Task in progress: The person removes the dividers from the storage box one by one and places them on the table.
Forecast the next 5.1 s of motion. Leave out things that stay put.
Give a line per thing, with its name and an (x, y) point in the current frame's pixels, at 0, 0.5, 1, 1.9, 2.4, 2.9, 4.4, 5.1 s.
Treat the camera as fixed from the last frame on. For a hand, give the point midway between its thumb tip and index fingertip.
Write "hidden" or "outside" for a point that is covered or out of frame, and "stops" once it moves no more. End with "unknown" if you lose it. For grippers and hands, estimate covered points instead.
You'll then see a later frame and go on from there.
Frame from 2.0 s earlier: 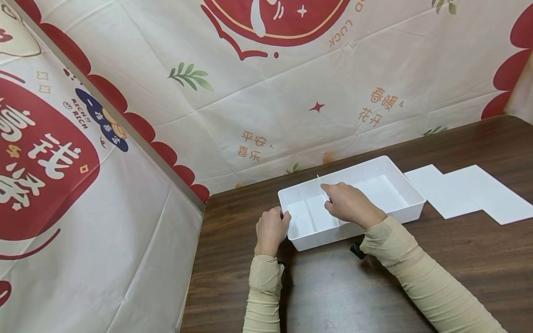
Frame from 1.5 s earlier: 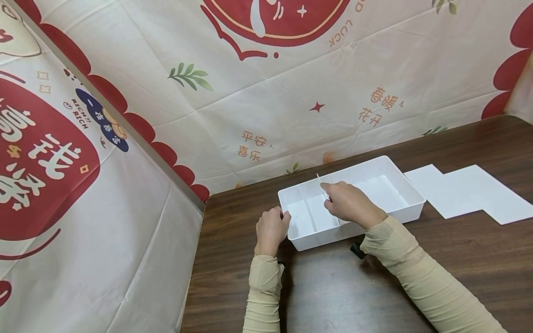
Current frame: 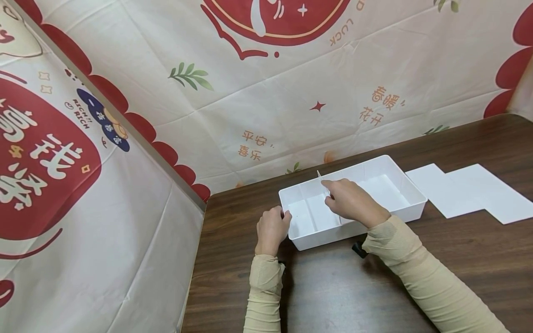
right hand: (334, 191) (334, 189) (334, 188) (335, 186) (335, 185) (335, 184) (337, 179) (340, 178)

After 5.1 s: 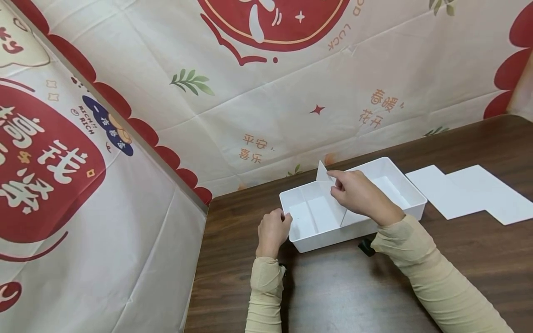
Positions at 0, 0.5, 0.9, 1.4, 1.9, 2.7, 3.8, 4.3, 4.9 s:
white plastic divider: (332, 193) (334, 193) (344, 187) (367, 181) (397, 178) (431, 190) (461, 217) (465, 220) (469, 227)
right hand: (339, 180) (342, 179) (353, 174) (378, 168) (413, 165) (452, 176) (481, 205) (485, 208) (489, 215)

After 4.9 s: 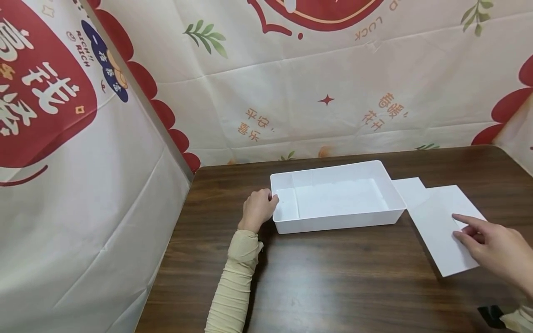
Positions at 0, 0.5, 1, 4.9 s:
white plastic divider: (445, 236) (441, 240) (436, 243) (434, 261)
right hand: (465, 228) (460, 233) (455, 235) (453, 255)

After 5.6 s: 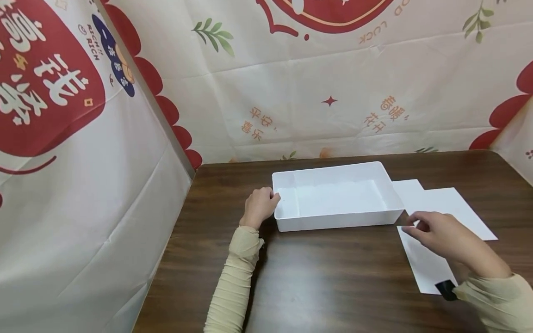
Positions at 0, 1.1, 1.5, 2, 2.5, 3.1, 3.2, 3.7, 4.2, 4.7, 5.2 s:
right hand: (411, 230) (324, 208) (305, 200) (300, 193) (303, 192) (303, 192) (303, 192) (303, 192) stops

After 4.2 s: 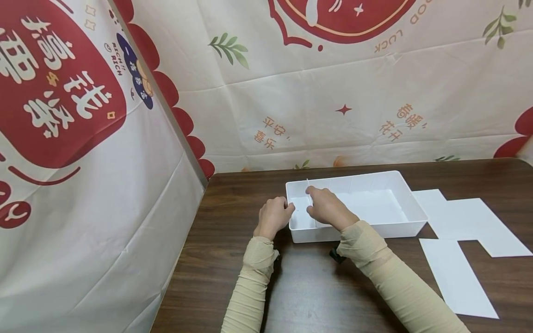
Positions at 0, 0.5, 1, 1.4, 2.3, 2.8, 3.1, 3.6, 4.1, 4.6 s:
right hand: (317, 199) (318, 198) (318, 197) (318, 196) (317, 195) (317, 194) (318, 194) (318, 192) (319, 191) (320, 188)

